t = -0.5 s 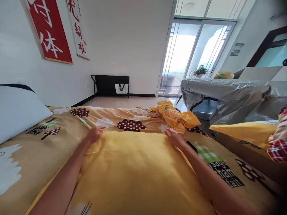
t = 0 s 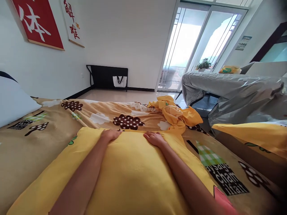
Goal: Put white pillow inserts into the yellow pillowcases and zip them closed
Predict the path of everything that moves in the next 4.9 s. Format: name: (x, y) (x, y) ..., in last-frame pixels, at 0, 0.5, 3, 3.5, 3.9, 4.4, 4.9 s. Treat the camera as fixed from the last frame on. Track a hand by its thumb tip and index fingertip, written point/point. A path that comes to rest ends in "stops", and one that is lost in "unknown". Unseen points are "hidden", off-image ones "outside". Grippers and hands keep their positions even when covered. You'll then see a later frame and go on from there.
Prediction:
right hand: (145, 135)/(144, 136) (173, 137)/(171, 132) unknown

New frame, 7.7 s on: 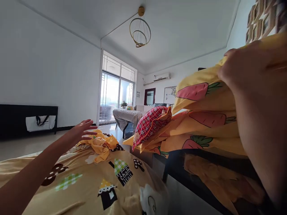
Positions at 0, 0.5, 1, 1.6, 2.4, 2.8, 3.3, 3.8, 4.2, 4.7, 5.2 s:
pillow in yellow bunny pillowcase: (156, 93) (216, 87) (183, 102) hidden hidden hidden hidden hidden hidden hidden hidden
empty yellow pillowcase: (103, 145) (103, 145) (103, 145) (103, 145) (93, 144) (63, 183) (21, 214) outside (24, 211) (23, 212) (18, 203)
left hand: (94, 119)/(94, 120) (76, 131)/(77, 130) (74, 139)/(76, 137) outside/(46, 200) outside outside unknown

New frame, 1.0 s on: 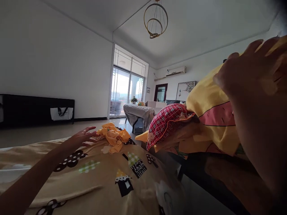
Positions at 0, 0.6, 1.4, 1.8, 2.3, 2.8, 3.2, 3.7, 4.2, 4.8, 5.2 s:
empty yellow pillowcase: (117, 138) (117, 138) (109, 137) (86, 169) (55, 189) (46, 193) (58, 187) (57, 187) (54, 180) (55, 185) (51, 188)
left hand: (97, 130)/(96, 129) (68, 195)/(73, 180) outside/(65, 197) (46, 201)/(52, 204) unknown
right hand: (225, 56)/(231, 77) (120, 128)/(120, 127) (104, 146)/(101, 145) (71, 197)/(65, 194) (96, 178)/(89, 166) (106, 155)/(100, 149) (94, 177)/(89, 171) (91, 163)/(92, 167) (95, 154)/(95, 156) (98, 150)/(97, 150) (97, 152)/(96, 153)

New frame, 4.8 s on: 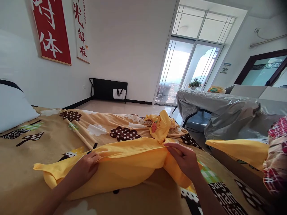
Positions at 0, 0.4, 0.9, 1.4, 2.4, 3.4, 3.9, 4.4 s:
empty yellow pillowcase: (123, 164) (121, 165) (120, 165) (124, 167) (121, 160) (134, 168) (130, 169) (127, 169)
left hand: (99, 163)/(102, 163) (92, 158)/(88, 165) (75, 176)/(84, 169) (73, 163)/(73, 162) (45, 134)/(47, 145) (102, 144)/(102, 147) unknown
right hand: (168, 147)/(164, 146) (165, 148)/(161, 148) (159, 169)/(158, 164) (171, 179)/(167, 176) (197, 154)/(192, 153) (173, 156)/(171, 157) unknown

